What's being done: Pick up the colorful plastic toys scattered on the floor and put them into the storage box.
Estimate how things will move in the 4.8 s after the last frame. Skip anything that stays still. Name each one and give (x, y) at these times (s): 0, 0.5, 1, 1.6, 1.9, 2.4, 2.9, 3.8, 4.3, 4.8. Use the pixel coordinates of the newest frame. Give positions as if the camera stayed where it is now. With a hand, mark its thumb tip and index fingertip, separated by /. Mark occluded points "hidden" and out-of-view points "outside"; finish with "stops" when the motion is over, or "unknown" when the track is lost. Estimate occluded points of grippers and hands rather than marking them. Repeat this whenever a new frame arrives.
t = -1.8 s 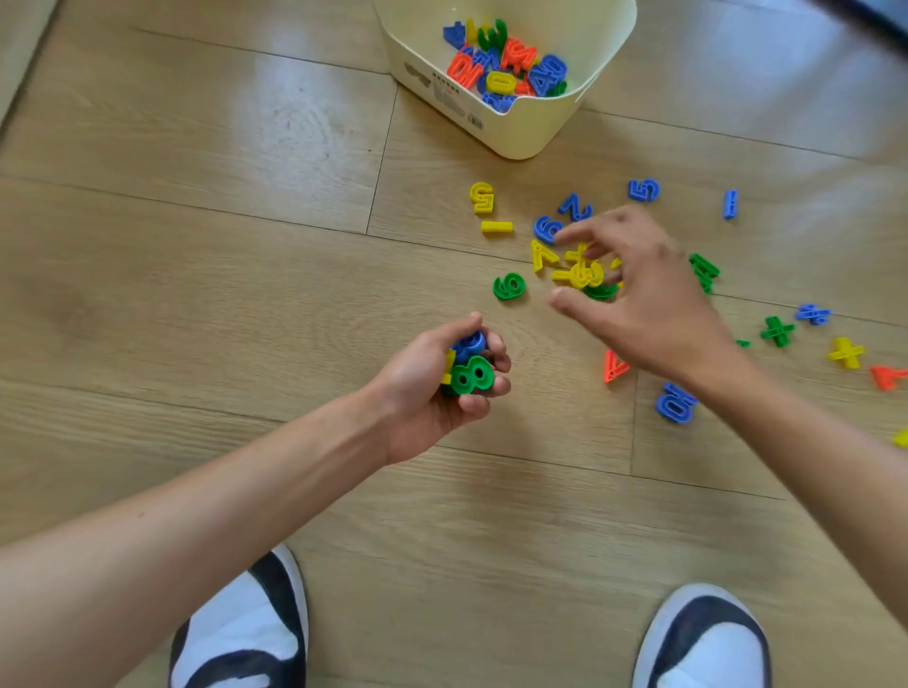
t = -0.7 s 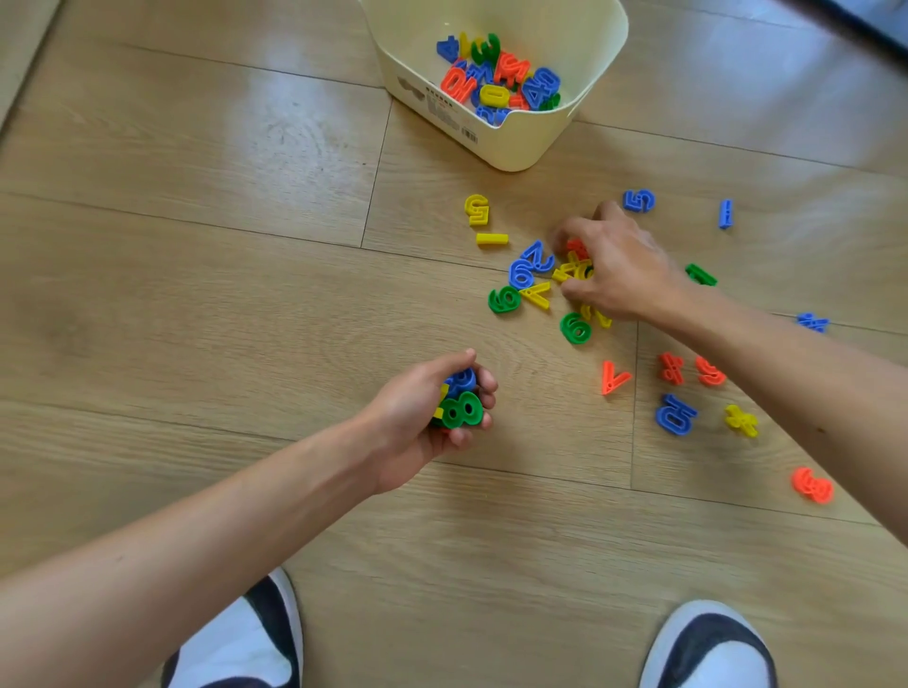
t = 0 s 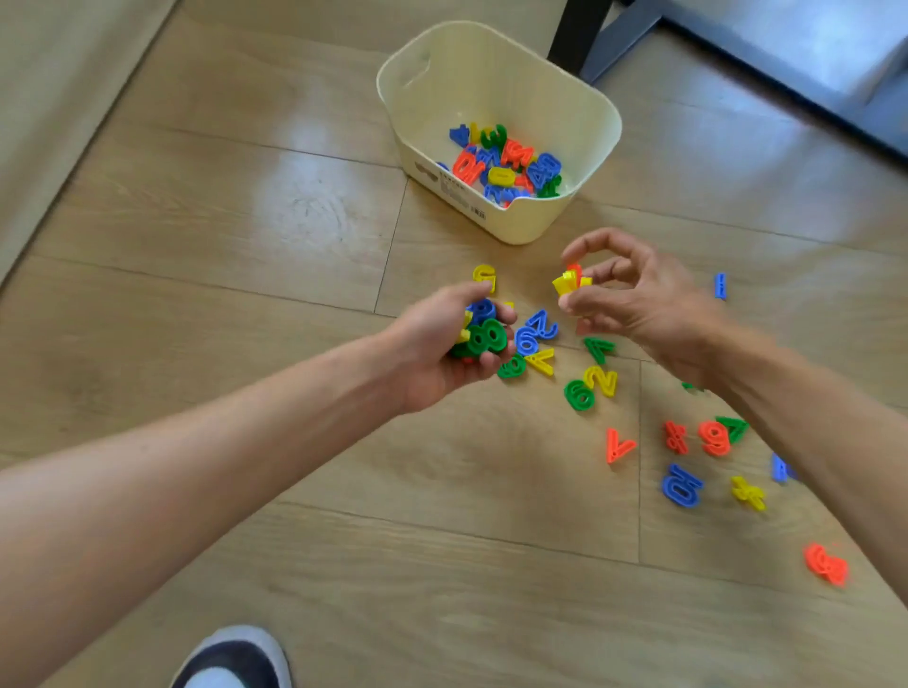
handful of green, blue and yellow numbers: (481, 331) (491, 100) hidden hidden hidden hidden hidden hidden hidden hidden
bunch of yellow and orange plastic pieces: (572, 279) (560, 98) (523, 169) stops
yellow number 5: (484, 277) (484, 277) (484, 277) hidden hidden hidden (514, 347) hidden hidden hidden
yellow minus sign: (499, 307) (499, 307) (499, 307) (499, 307) (498, 324) (492, 338) (510, 302) hidden hidden hidden
blue numbers 6 and 2: (535, 333) (535, 333) (535, 333) (535, 333) (535, 337) (552, 326) (521, 318) hidden hidden hidden
green number 6: (512, 367) (512, 367) (512, 367) (512, 367) (512, 367) (512, 367) (512, 367) (537, 383) (551, 392) (552, 406)
bunch of green and yellow plastic numbers: (579, 396) (579, 396) (579, 396) (579, 396) (579, 396) (579, 396) (579, 396) (589, 375) (588, 376) (585, 381)
left hand: (491, 288)/(507, 320) (504, 42)/(501, 86) (511, 128)/(509, 148) (492, 322)/(497, 302) (492, 326)/(492, 314) (482, 338)/(489, 329) (519, 317)/(545, 310) (546, 367)/(569, 337) (532, 364)/(549, 357) (534, 369)/(560, 350)
right hand: (556, 309)/(563, 266) (541, 98)/(545, 73) (561, 225)/(572, 202) (513, 363)/(522, 317) (535, 349)/(525, 325) (539, 332)/(545, 315) (509, 321)/(514, 295) (572, 392)/(582, 342) (577, 396)/(583, 359) (570, 395)/(564, 352)

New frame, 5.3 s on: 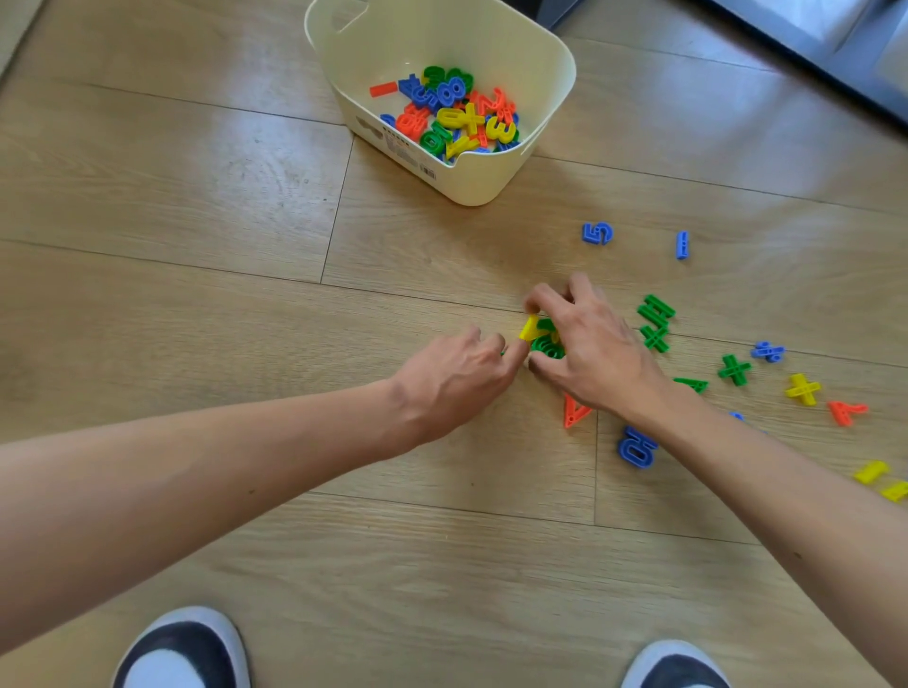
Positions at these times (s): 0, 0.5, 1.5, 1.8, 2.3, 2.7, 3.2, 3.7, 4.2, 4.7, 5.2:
blue numbers 6 and 2: hidden hidden (452, 324) (445, 195) (431, 57) hidden hidden hidden hidden hidden hidden
green number 6: (505, 371) (504, 366) (477, 323) (491, 148) hidden hidden hidden hidden hidden hidden hidden
bunch of green and yellow plastic numbers: (543, 338) (541, 338) (562, 309) (575, 189) hidden hidden hidden hidden hidden hidden hidden
yellow number 2: hidden hidden hidden (593, 336) (593, 336) (593, 336) (608, 300) (624, 265) (613, 250) (588, 399) (588, 375)
orange V-shaped symbol: (575, 413) (575, 413) (575, 413) (575, 413) (575, 413) (575, 413) (575, 413) (575, 413) (575, 413) (592, 398) (611, 383)
green equals sign: (655, 311) (655, 311) (655, 311) (655, 311) (655, 311) (655, 311) (655, 311) (643, 334) (645, 331) (642, 340) (644, 342)
blue number 10: (637, 447) (637, 447) (637, 447) (637, 447) (637, 447) (637, 447) (637, 447) (627, 371) (645, 360) (665, 363) (678, 367)
orange division sign: (633, 403) (633, 403) (633, 403) (633, 403) (633, 403) (633, 403) (633, 403) (658, 362) hidden hidden hidden
left hand: (490, 350)/(512, 336) (490, 356)/(497, 349) (485, 323)/(474, 320) (496, 190)/(484, 196) outside/(452, 7) (610, 159)/(599, 140) (602, 421)/(647, 319) (624, 267)/(636, 213) (613, 262)/(613, 237) (589, 411)/(601, 377) (615, 385)/(608, 384)
right hand: (528, 350)/(531, 311) (527, 342)/(537, 320) (554, 315)/(556, 305) (563, 194)/(575, 178) (513, 14)/(515, 24) (646, 219)/(648, 195) (637, 451)/(656, 321) (618, 371)/(633, 315) (627, 346)/(638, 313) (661, 355)/(640, 321) (651, 353)/(645, 333)

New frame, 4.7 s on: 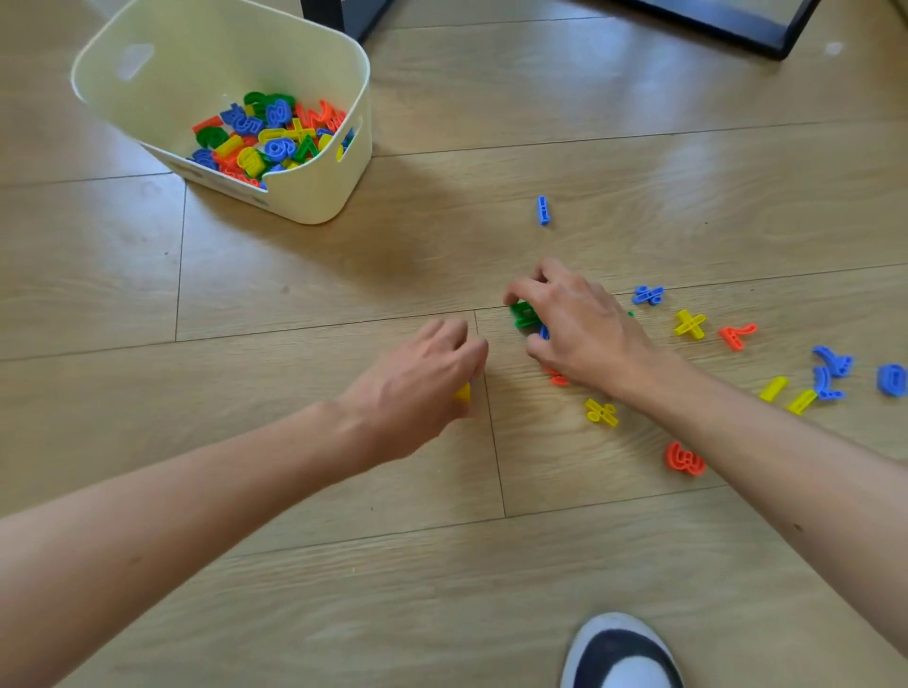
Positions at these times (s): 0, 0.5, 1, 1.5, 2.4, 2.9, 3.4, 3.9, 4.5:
yellow number 2: (464, 392) (456, 367) (492, 323) hidden hidden hidden hidden hidden hidden
orange V-shaped symbol: (470, 387) (483, 370) (496, 365) (508, 360) (497, 352) hidden hidden hidden hidden
green equals sign: (525, 315) (522, 317) (513, 346) (504, 377) (493, 376) (496, 371) (487, 402) (408, 266) hidden
blue number 10: (543, 333) (554, 335) (565, 336) (562, 334) (537, 324) (504, 341) (495, 373) (423, 230) (280, 118)
orange number 9: (558, 377) (558, 377) (558, 377) (558, 361) (558, 326) (533, 351) (518, 385) (444, 229) hidden
yellow division sign with green symbols: (602, 413) (602, 413) (602, 413) (602, 413) (602, 413) (602, 413) (595, 383) (481, 230) hidden
left hand: (475, 402)/(476, 366) (489, 371)/(485, 371) (522, 304)/(523, 345) (511, 328)/(530, 352) (494, 311)/(521, 346) (519, 310)/(534, 335) (508, 342)/(522, 368) (417, 189)/(439, 211) outside/(194, 40)
right hand: (538, 326)/(511, 297) (523, 328)/(513, 309) (546, 374)/(560, 297) (554, 360)/(550, 318) (551, 349)/(532, 315) (579, 446)/(564, 337) (590, 394)/(560, 358) (477, 255)/(467, 192) (329, 54)/(336, 25)

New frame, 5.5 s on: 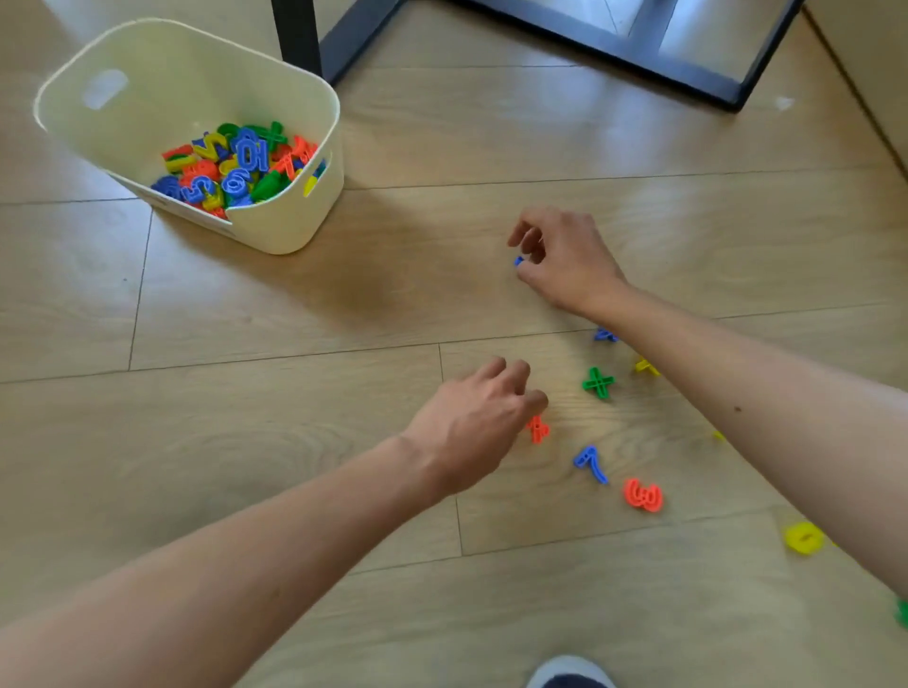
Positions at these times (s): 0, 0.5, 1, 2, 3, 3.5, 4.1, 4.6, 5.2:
orange division sign: (538, 428) (596, 458) (598, 430) (601, 383) (598, 338) (596, 314) hidden hidden hidden
blue number 7: (590, 462) (590, 462) (601, 472) (595, 369) (598, 338) (600, 321) (533, 323) (240, 103) hidden
blue minus sign: (519, 261) (647, 500) (651, 490) (674, 459) (674, 368) (700, 351) hidden hidden hidden
orange number 3: (643, 495) (634, 496) (637, 485) (652, 452) (657, 354) (671, 336) (622, 354) (322, 87) hidden
green plus sign: (597, 383) (597, 383) (597, 383) (609, 377) (621, 335) (591, 323) (548, 306) (232, 60) hidden
blue division sign: (606, 335) (606, 335) (606, 335) (606, 335) (625, 334) (620, 296) (555, 296) (251, 54) hidden
yellow plus sign: (645, 366) (645, 366) (645, 366) (645, 366) (637, 354) (679, 318) (625, 325) hidden hidden
left hand: (515, 413)/(539, 396) (610, 467)/(603, 441) (609, 481)/(618, 463) (596, 385)/(613, 363) (616, 332)/(626, 320) (618, 299)/(632, 300) (558, 276)/(572, 295) (232, 32)/(249, 44) outside/(206, 58)
right hand: (528, 262)/(514, 247) (651, 509)/(639, 482) (647, 498)/(630, 466) (652, 469)/(650, 445) (641, 366)/(639, 340) (681, 325)/(685, 310) (617, 296)/(602, 316) outside/(280, 53) (425, 67)/(391, 102)

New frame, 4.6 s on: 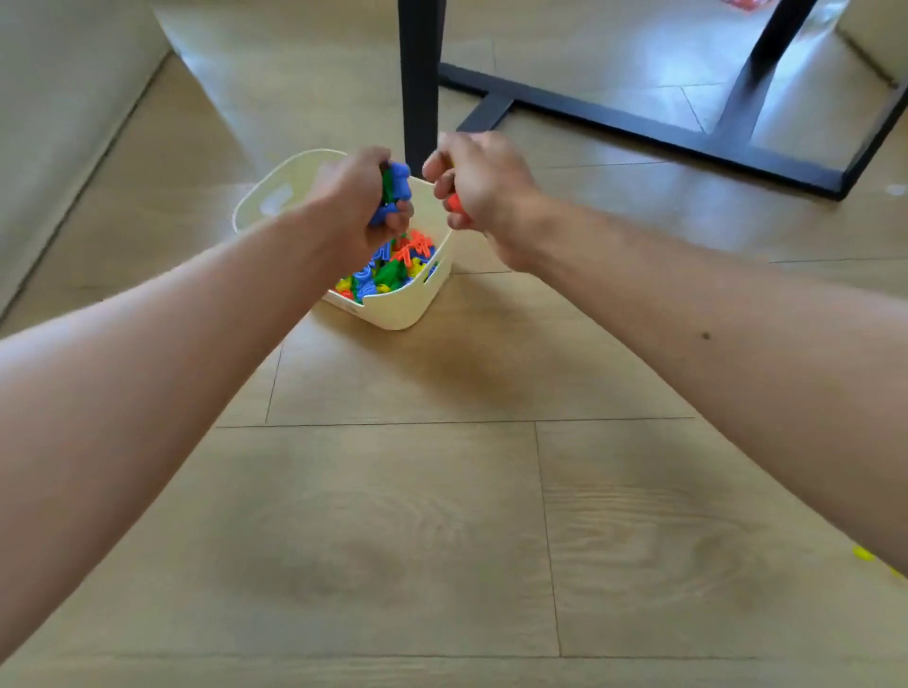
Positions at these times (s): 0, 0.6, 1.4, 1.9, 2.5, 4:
orange number 7: (818, 471) (818, 471) (818, 471) (845, 496) (878, 528) outside
pair of yellow bars: (888, 553) (888, 553) (888, 553) outside (902, 545) hidden
left hand: (389, 165)/(403, 175) (356, 122)/(358, 179) (869, 546)/(875, 481) outside (878, 539)/outside outside
right hand: (446, 142)/(428, 182) (544, 187)/(508, 212) outside outside outside outside

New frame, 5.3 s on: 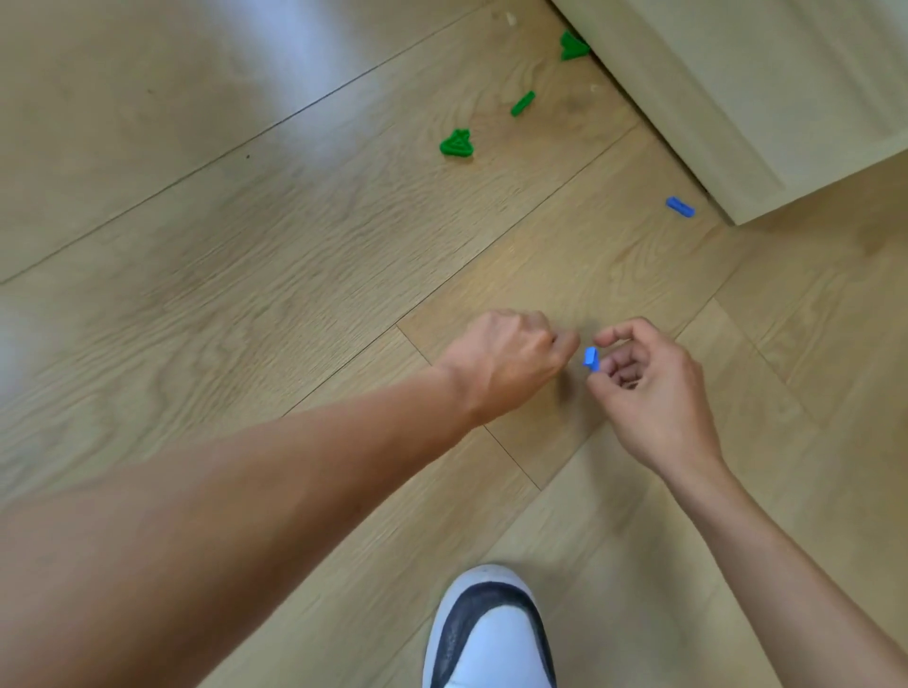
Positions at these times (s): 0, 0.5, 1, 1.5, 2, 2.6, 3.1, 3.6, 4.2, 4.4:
green number 1: hidden hidden (428, 300) outside hidden hidden hidden hidden hidden hidden
blue V-shaped symbol: (592, 357) (534, 362) (458, 301) outside hidden hidden hidden hidden hidden hidden
blue minus sign: (680, 207) (680, 207) (680, 207) (680, 207) (680, 207) (680, 207) (680, 207) (682, 207) (589, 75) hidden
left hand: (522, 339)/(534, 351) (509, 331)/(514, 326) (422, 219)/(378, 237) unknown
right hand: (594, 376)/(593, 345) (525, 379)/(525, 351) (445, 322)/(435, 311) outside outside outside (437, 6)/outside (690, 225)/(676, 200) (608, 75)/(597, 30) (585, 71)/(576, 58)

